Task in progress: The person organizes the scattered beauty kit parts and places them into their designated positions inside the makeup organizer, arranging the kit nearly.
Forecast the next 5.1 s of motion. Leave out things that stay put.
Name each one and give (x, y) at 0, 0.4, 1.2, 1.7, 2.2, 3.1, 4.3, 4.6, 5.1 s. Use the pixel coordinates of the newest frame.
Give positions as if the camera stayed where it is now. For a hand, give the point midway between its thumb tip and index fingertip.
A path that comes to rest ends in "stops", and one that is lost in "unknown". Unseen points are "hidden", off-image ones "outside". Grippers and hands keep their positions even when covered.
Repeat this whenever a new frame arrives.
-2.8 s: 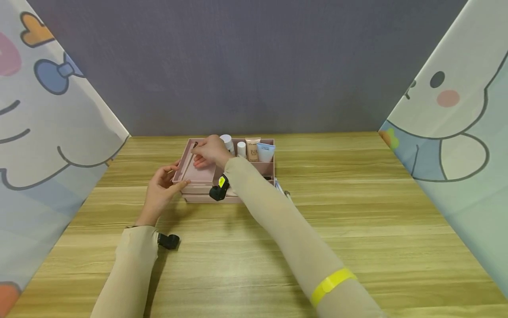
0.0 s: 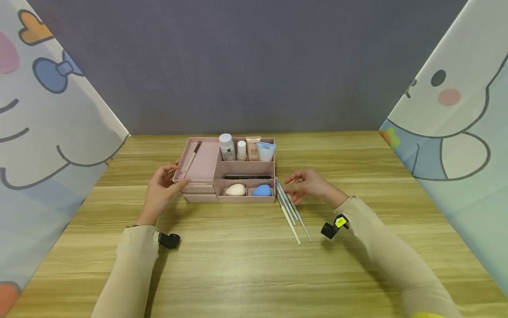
pale gray-green makeup brush with brown bristles: (298, 216) (298, 216) (299, 214) (300, 214) (301, 213) (293, 202) (254, 175) (241, 173) (222, 167)
right hand: (286, 189) (293, 201) (293, 207) (295, 207) (295, 205) (289, 188) (248, 164) (234, 159) (216, 152)

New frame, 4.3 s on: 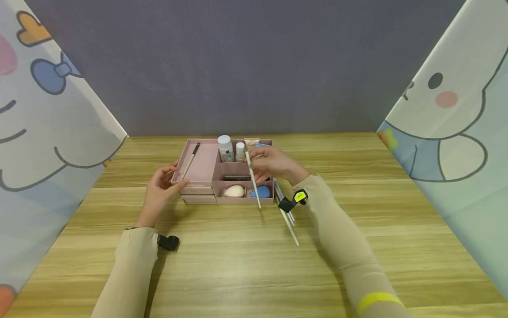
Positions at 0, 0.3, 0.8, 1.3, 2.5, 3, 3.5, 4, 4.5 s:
pale gray-green makeup brush with brown bristles: (252, 177) (239, 174) (221, 168) (206, 161) (194, 154) (193, 160) (200, 166) stops
right hand: (247, 165) (233, 160) (215, 153) (202, 146) (190, 145) (190, 150) (193, 147) (192, 147) (206, 148)

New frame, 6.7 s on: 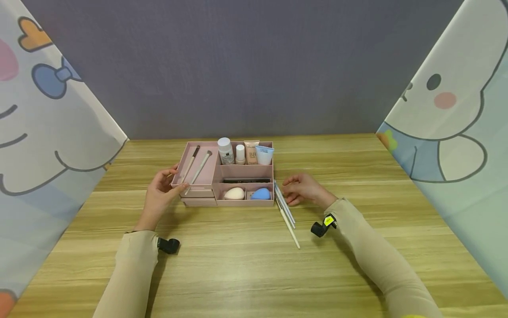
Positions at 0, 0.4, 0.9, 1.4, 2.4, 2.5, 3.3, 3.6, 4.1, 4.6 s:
light blue makeup brush: (285, 203) (285, 203) (284, 202) (286, 203) (290, 202) (289, 200) (294, 187) (291, 180) (276, 167) (260, 159)
right hand: (283, 190) (281, 194) (281, 195) (282, 196) (284, 194) (285, 193) (292, 177) (288, 169) (273, 155) (255, 146)

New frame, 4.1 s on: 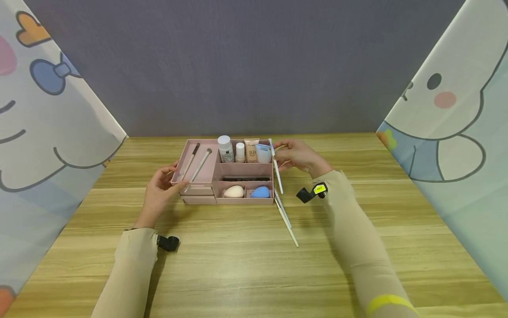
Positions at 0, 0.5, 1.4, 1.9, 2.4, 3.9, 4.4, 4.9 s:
light blue makeup brush: (276, 166) (260, 158) (217, 153) (202, 150) (195, 153) (193, 162) stops
right hand: (273, 154) (255, 145) (213, 139) (202, 135) (195, 138) (192, 147) (201, 151) (226, 157)

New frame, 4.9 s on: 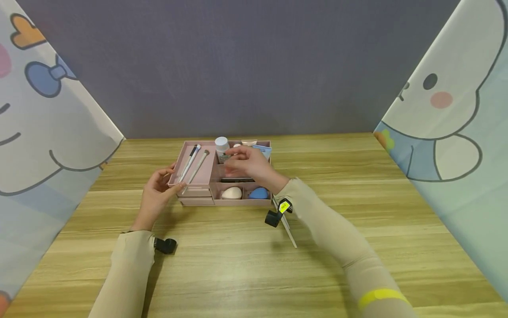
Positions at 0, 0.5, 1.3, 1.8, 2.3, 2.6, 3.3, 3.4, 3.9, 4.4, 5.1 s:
light blue makeup brush: hidden (281, 209) (281, 209) (281, 209) (281, 209) (283, 208) (287, 210) (287, 210) (290, 209) (290, 207) (289, 197)
right hand: (223, 158) (245, 167) (275, 185) (277, 197) (275, 200) (277, 202) (279, 204) (279, 204) (281, 204) (284, 199) (284, 186)

